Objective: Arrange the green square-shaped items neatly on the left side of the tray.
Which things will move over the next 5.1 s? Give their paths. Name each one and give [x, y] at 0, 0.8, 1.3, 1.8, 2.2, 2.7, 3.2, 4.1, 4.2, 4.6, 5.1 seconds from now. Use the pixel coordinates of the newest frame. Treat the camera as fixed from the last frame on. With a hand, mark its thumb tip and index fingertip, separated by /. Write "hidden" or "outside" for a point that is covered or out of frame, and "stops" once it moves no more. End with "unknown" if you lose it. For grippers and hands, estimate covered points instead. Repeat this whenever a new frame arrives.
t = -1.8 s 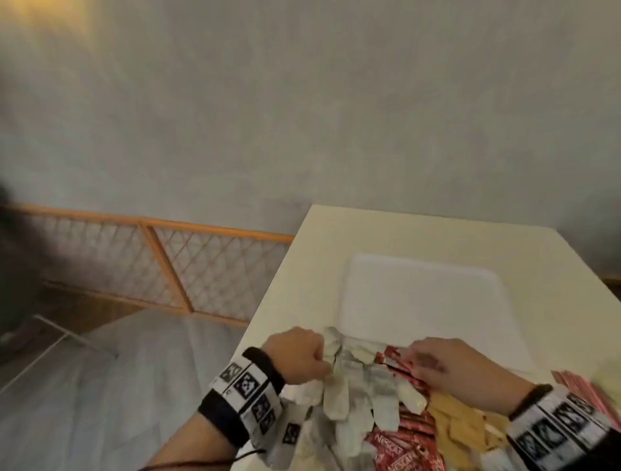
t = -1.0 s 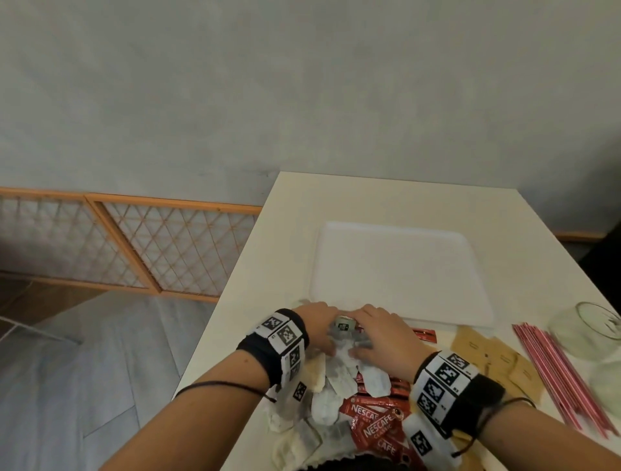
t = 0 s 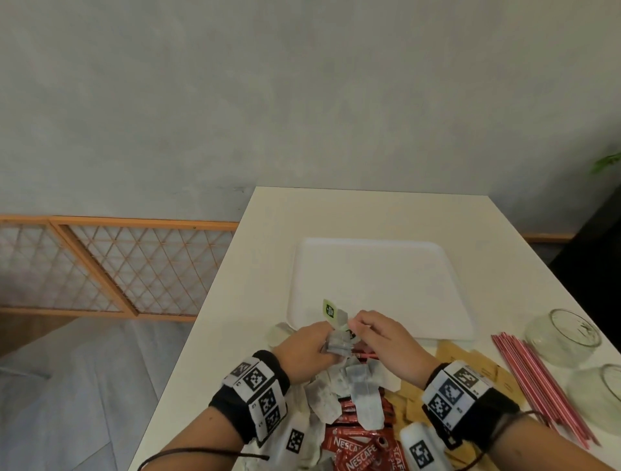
bunch of green-tagged tea bags: [338, 332] [332, 330] [303, 282] [290, 240] [291, 240] [309, 237] [305, 238] [309, 239] [309, 241] [292, 244] [310, 246]
green-tagged tea bag: hidden hidden [337, 276] [319, 248] [308, 239] [307, 234] [306, 227] stops
green-tagged tea bag: hidden hidden hidden hidden hidden hidden [331, 251] [325, 242] [325, 246] [326, 244] [319, 232]
left hand: [343, 352]/[342, 343] [339, 341]/[335, 326] [311, 289]/[314, 287] [284, 241]/[283, 250] [290, 242]/[284, 250] [310, 233]/[308, 238] [307, 236]/[309, 244] [314, 237]/[320, 240] [311, 239]/[317, 243] [294, 244]/[297, 247] [309, 246]/[311, 245]
right hand: [350, 322]/[351, 340] [340, 318]/[338, 330] [345, 270]/[336, 267] [320, 240]/[318, 241] [311, 229]/[309, 228] [319, 237]/[313, 236] [335, 239]/[339, 243] [328, 234]/[327, 231] [329, 236]/[329, 240] [331, 238]/[331, 239] [314, 235]/[313, 235]

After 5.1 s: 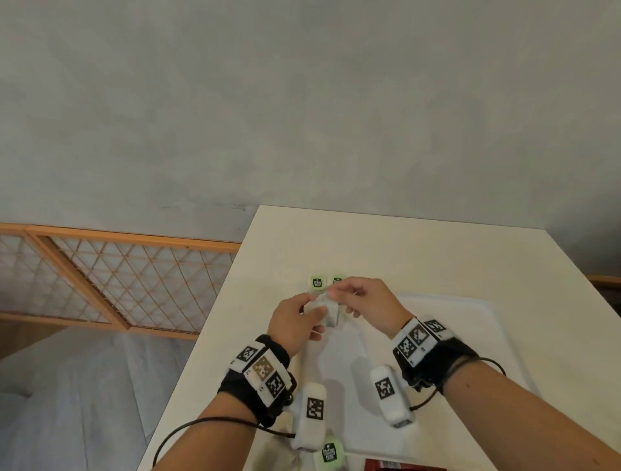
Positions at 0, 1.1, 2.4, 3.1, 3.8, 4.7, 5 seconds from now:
bunch of green-tagged tea bags: [324, 309] [346, 302] [329, 298] [336, 300] [319, 293] stops
left hand: [322, 308]/[326, 305] [351, 300]/[353, 294] [328, 299]/[323, 284] [333, 313]/[335, 324] [309, 314]/[298, 296] outside outside
right hand: [330, 293]/[329, 291] [362, 298]/[351, 292] [334, 292]/[336, 292] [342, 301]/[340, 299] [328, 284]/[333, 280] outside/[270, 453] outside

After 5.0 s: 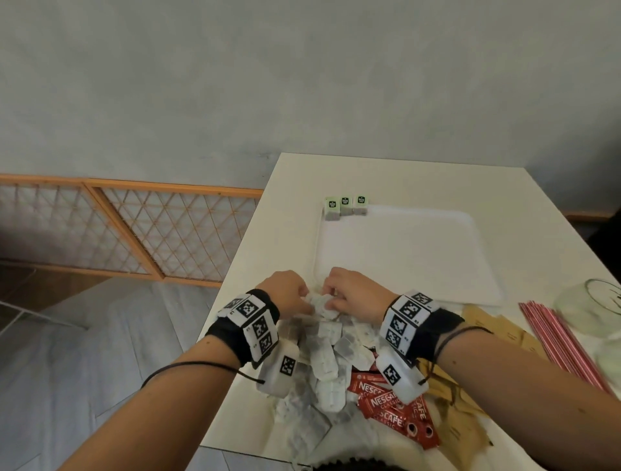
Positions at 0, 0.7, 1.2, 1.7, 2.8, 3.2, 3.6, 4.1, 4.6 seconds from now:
bunch of green-tagged tea bags: [321, 303] [393, 278] [348, 251] [347, 225] [334, 220] [335, 220] [331, 220] [339, 225] [358, 228]
green-tagged tea bag: hidden hidden [376, 263] [358, 234] [352, 225] [351, 213] [345, 207] stops
left hand: [313, 309]/[302, 304] [400, 269]/[402, 267] [353, 240]/[355, 238] [351, 213]/[360, 225] [346, 224]/[346, 219] [344, 224]/[343, 216] [333, 218]/[339, 215] [338, 216]/[345, 217] [361, 222]/[360, 236]
right hand: [325, 303]/[326, 297] [408, 278]/[409, 265] [385, 260]/[382, 255] [365, 218]/[358, 229] [357, 217]/[354, 216] [356, 204]/[356, 204] [349, 195]/[352, 195] [357, 221]/[357, 226] [368, 219]/[365, 223]

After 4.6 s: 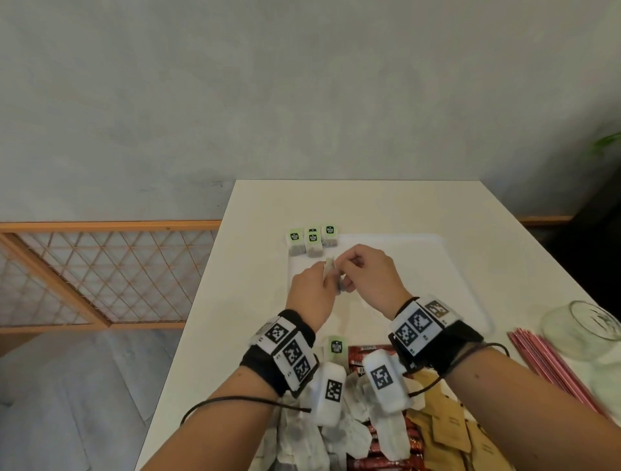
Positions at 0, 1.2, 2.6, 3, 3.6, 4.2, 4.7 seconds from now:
bunch of green-tagged tea bags: [332, 273] [289, 262] [320, 273] [281, 263] [285, 253] [310, 251] [322, 257]
green-tagged tea bag: hidden hidden hidden [306, 264] [296, 243] stops
left hand: [335, 266]/[335, 281] [292, 257]/[295, 259] [317, 265]/[313, 281] [273, 244]/[278, 254] [274, 242]/[277, 240] [305, 235]/[308, 239] [301, 248]/[295, 240]
right hand: [343, 262]/[340, 266] [336, 236]/[338, 237] [324, 256]/[325, 256] [309, 253]/[311, 254] [296, 227]/[295, 231] [314, 239]/[311, 237] [326, 252]/[330, 249]

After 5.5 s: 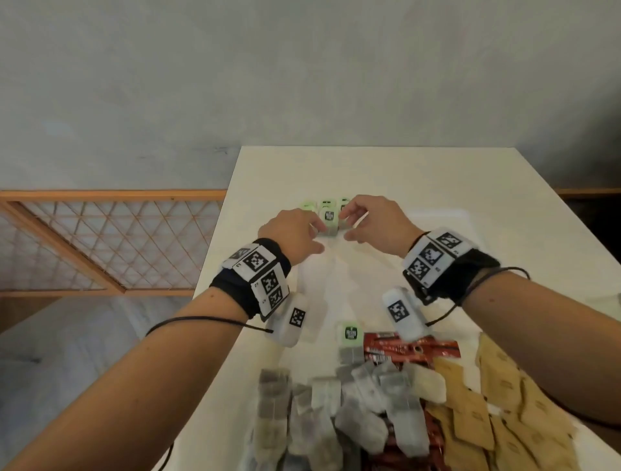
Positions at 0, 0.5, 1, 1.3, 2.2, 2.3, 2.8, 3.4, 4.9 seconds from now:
bunch of green-tagged tea bags: hidden [325, 406] [340, 417] [359, 387] [325, 298] [332, 302] [315, 249] [309, 234] [305, 247]
green-tagged tea bag: hidden hidden hidden hidden [374, 315] [366, 300] [353, 254] [348, 221] [346, 213]
left hand: [325, 245]/[326, 229] [330, 426]/[330, 365] [328, 422]/[312, 393] [362, 379]/[337, 370] [332, 282]/[322, 290] [325, 269]/[321, 285] [311, 250]/[318, 253] [305, 234]/[310, 237] [292, 238]/[296, 238]
right hand: [346, 236]/[342, 219] [365, 395]/[358, 369] [366, 414]/[361, 382] [356, 406]/[361, 359] [392, 304]/[374, 282] [388, 290]/[373, 281] [364, 241]/[362, 250] [345, 213]/[350, 209] [325, 240]/[327, 241]

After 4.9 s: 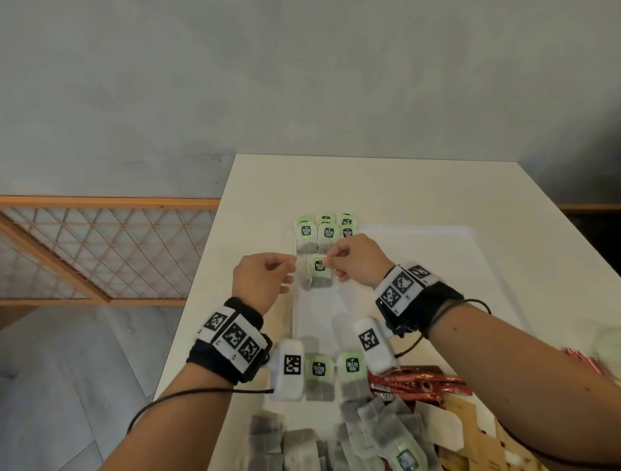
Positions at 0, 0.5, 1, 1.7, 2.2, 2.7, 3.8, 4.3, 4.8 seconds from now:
bunch of green-tagged tea bags: [304, 272] [298, 270] [298, 249] [333, 261] [330, 240] [329, 239] [334, 263] stops
green-tagged tea bag: [347, 232] [347, 232] [347, 232] [347, 232] [349, 239] [347, 239] [356, 262] stops
green-tagged tea bag: [320, 271] [319, 262] [310, 241] [305, 240] stops
bunch of white tea bags: hidden hidden hidden hidden hidden [263, 452] [287, 425] [335, 348] [384, 370]
left hand: [290, 259]/[293, 259] [294, 262]/[292, 246] [284, 245]/[290, 235] [326, 264]/[325, 267] [329, 250]/[329, 237] [336, 253]/[329, 243] outside/[284, 427] [355, 397]/[340, 357] [434, 435]/[391, 354]
right hand: [324, 261]/[327, 262] [321, 248]/[324, 252] [311, 219]/[313, 228] [340, 254]/[341, 251] [350, 230]/[356, 228] [346, 254]/[357, 242] [382, 454]/[383, 435] [386, 439]/[387, 394] [406, 386]/[396, 383]

